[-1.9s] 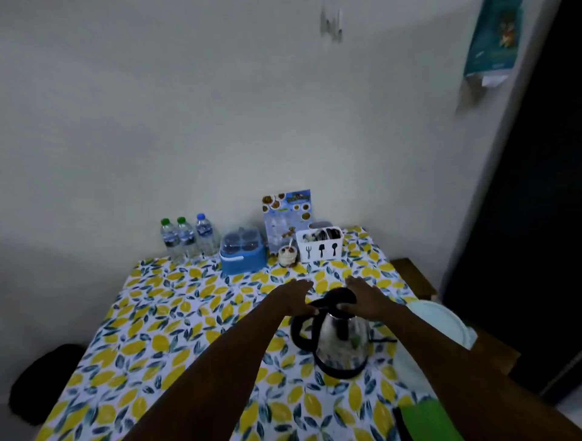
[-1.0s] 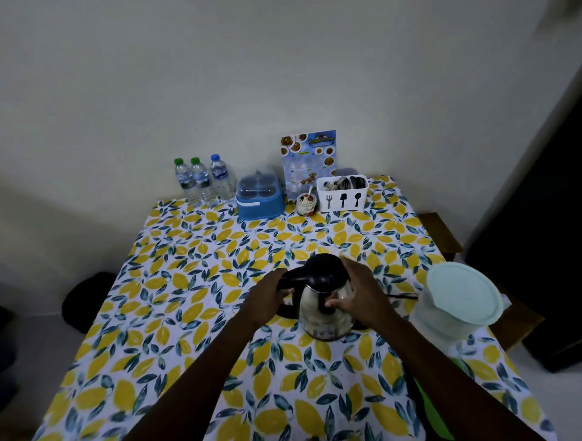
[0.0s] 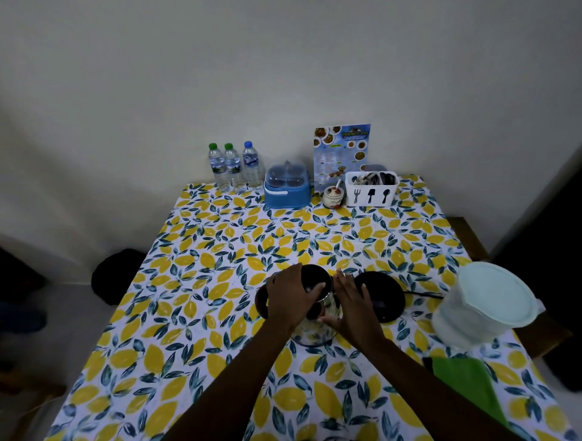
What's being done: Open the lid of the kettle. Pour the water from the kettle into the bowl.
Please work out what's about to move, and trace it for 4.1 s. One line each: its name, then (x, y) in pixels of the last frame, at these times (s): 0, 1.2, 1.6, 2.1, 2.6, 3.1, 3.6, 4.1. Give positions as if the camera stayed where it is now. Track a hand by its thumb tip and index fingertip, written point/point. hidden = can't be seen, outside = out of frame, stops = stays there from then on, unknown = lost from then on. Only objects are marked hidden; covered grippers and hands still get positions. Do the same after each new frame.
translucent plastic pitcher with mint lid: (484, 306) (484, 306) (484, 306) (489, 298) (479, 303) (435, 281) (378, 259) (363, 257)
left hand: (320, 280)/(300, 262) (330, 297)/(326, 272) (443, 293)/(444, 271) (525, 340)/(515, 293) (483, 334)/(507, 295) (457, 310)/(467, 255) (395, 274)/(379, 224) (382, 268)/(351, 228)
right hand: (316, 317)/(334, 279) (348, 333)/(363, 294) (486, 324)/(508, 300) (541, 300)/(528, 300) (513, 297)/(526, 324) (471, 263)/(492, 286) (383, 223)/(406, 234) (359, 220)/(370, 231)

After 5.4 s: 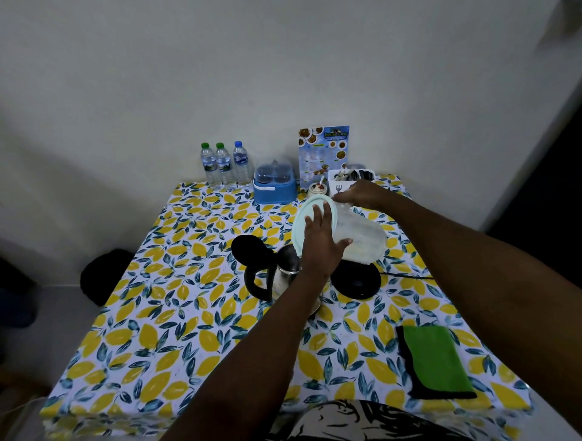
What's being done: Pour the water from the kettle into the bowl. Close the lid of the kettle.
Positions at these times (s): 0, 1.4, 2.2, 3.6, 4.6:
steel electric kettle with black lid and handle: (286, 275) (286, 275) (286, 275) (298, 285) (295, 279)
translucent plastic pitcher with mint lid: (340, 234) (427, 272) (443, 269) stops
left hand: (351, 241)/(321, 205) (447, 289)/(464, 256) (410, 268)/(408, 250) (310, 264)/(301, 241) (379, 334)/(383, 316)
right hand: (331, 199)/(343, 207) (473, 263)/(462, 264) (438, 262)/(446, 246) (306, 285)/(322, 254) (406, 355)/(423, 336)

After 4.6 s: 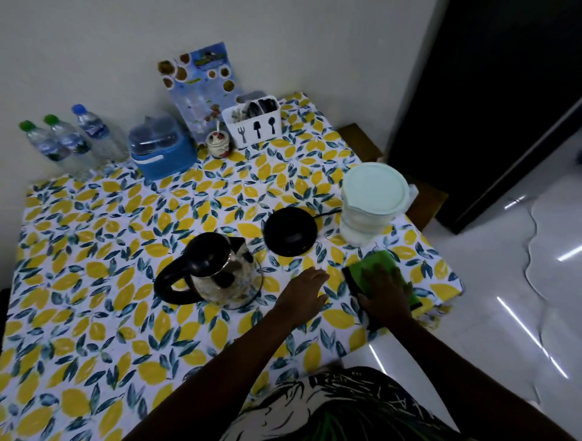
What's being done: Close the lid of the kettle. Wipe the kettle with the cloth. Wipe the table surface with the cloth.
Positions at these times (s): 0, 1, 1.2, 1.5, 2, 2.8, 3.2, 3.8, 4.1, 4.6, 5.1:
steel electric kettle with black lid and handle: (221, 272) (228, 274) (223, 281) (217, 285) (220, 280) (219, 273) (216, 264) (217, 271) (206, 249) (206, 234) (197, 225)
green cloth with black trim: (380, 282) (245, 225) (196, 248) (200, 254) (203, 262) (249, 260) (221, 282) (255, 282) (270, 273) (261, 280) (241, 283)
left hand: (327, 293)/(326, 271) (189, 261)/(185, 247) (178, 278)/(170, 265) (173, 279)/(173, 269) (177, 279)/(176, 270) (185, 272)/(180, 257) (185, 274)/(184, 257) (182, 277)/(177, 270) (172, 258)/(168, 254) (176, 258)/(159, 250) (219, 344)/(181, 310)
right hand: (357, 295)/(367, 269) (243, 230)/(242, 214) (191, 249)/(201, 233) (175, 267)/(181, 248) (174, 249)/(197, 253) (241, 236)/(228, 243) (199, 291)/(237, 260) (261, 283)/(261, 266) (277, 270)/(277, 253) (248, 291)/(256, 270) (229, 300)/(228, 282)

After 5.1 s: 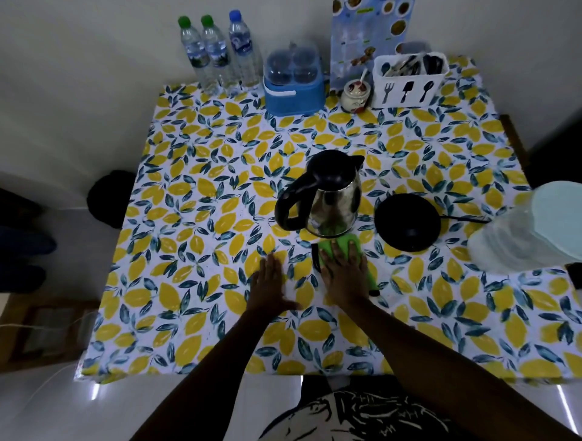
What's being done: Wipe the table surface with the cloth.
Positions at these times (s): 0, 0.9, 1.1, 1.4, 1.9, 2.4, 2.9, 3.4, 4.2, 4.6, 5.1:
green cloth with black trim: (343, 257) (310, 244) (315, 263) (299, 239) (293, 247) (347, 257) (388, 274) (364, 319) (388, 292) (369, 320) (347, 263)
left hand: (304, 306)/(275, 258) (291, 318)/(266, 265) (291, 317)/(266, 264) (290, 316)/(266, 264) (290, 317)/(267, 265) (290, 317)/(266, 268) (304, 336)/(280, 277) (305, 336)/(282, 277) (307, 340)/(283, 278) (308, 344)/(283, 279) (308, 342)/(276, 280)
right hand: (324, 268)/(326, 249) (289, 253)/(291, 234) (298, 274)/(295, 253) (283, 244)/(284, 224) (279, 264)/(276, 245) (330, 263)/(330, 242) (372, 280)/(370, 259) (348, 345)/(335, 322) (371, 303)/(363, 280) (355, 345)/(341, 323) (326, 279)/(321, 260)

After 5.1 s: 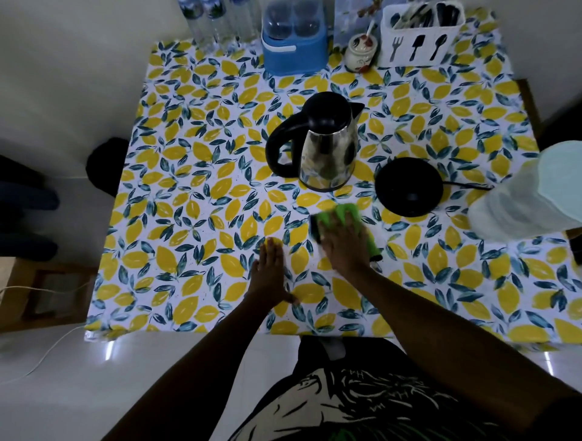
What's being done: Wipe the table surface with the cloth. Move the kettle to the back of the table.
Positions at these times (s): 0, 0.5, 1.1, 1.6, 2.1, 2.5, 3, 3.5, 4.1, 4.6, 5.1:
green cloth with black trim: (343, 229) (294, 241) (369, 217) (401, 224) (421, 251) (375, 274) (354, 227) (445, 280) (456, 283) (441, 283) (441, 283)
left hand: (301, 304)/(271, 245) (286, 306)/(253, 255) (310, 283)/(289, 239) (339, 299)/(322, 241) (339, 300)/(322, 240) (341, 301)/(318, 241) (325, 282)/(308, 244) (362, 286)/(357, 255) (375, 282)/(364, 246) (332, 194)/(323, 174) (302, 138)/(290, 116)
right hand: (322, 244)/(317, 225) (277, 257)/(269, 238) (349, 222)/(353, 203) (383, 225)/(391, 206) (407, 257)/(401, 238) (367, 295)/(357, 271) (339, 250)/(332, 228) (433, 278)/(435, 269) (428, 271)/(429, 257) (366, 195)/(379, 161) (328, 157)/(343, 97)

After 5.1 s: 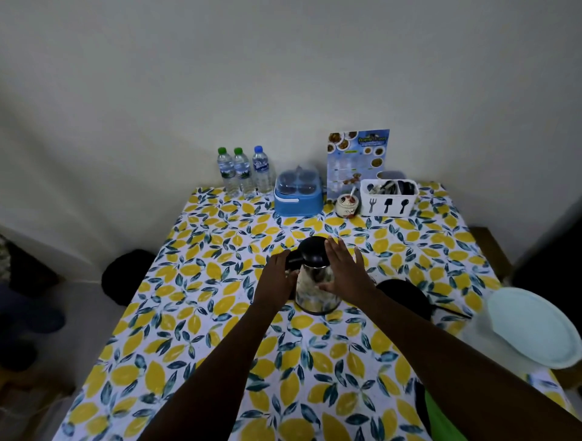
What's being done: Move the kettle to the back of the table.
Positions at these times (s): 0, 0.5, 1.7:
steel electric kettle with black lid and handle: (316, 276) (321, 277) (406, 289)
left hand: (296, 270)/(288, 252) (301, 267)/(297, 259) (391, 269)/(386, 257)
right hand: (317, 286)/(329, 241) (326, 289)/(339, 244) (415, 298)/(441, 259)

